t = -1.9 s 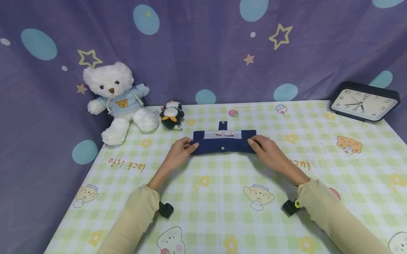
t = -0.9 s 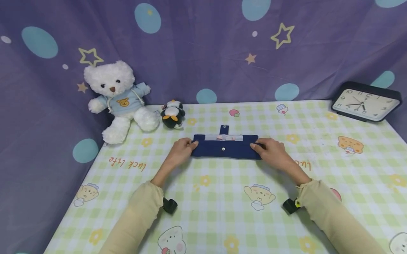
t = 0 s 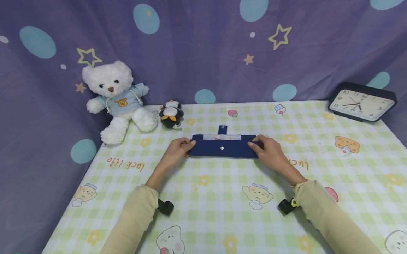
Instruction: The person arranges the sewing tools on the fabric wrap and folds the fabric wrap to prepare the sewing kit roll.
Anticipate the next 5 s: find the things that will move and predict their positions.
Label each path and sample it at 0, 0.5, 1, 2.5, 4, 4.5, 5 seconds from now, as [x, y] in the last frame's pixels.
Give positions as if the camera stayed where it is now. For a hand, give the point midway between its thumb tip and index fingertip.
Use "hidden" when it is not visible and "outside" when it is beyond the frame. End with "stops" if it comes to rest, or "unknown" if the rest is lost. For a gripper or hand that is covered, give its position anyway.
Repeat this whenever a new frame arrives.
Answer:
right hand: [246, 145] [246, 143] [245, 142] [219, 126] [216, 140] [218, 148] [218, 152]

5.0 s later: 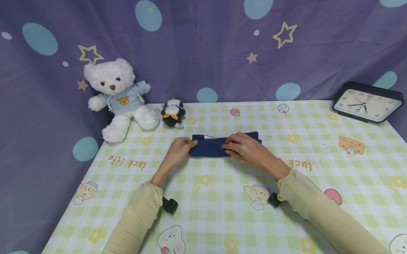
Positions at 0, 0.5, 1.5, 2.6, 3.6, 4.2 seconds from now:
right hand: [219, 152] [220, 153] [219, 154] [252, 145] [255, 145] [256, 143]

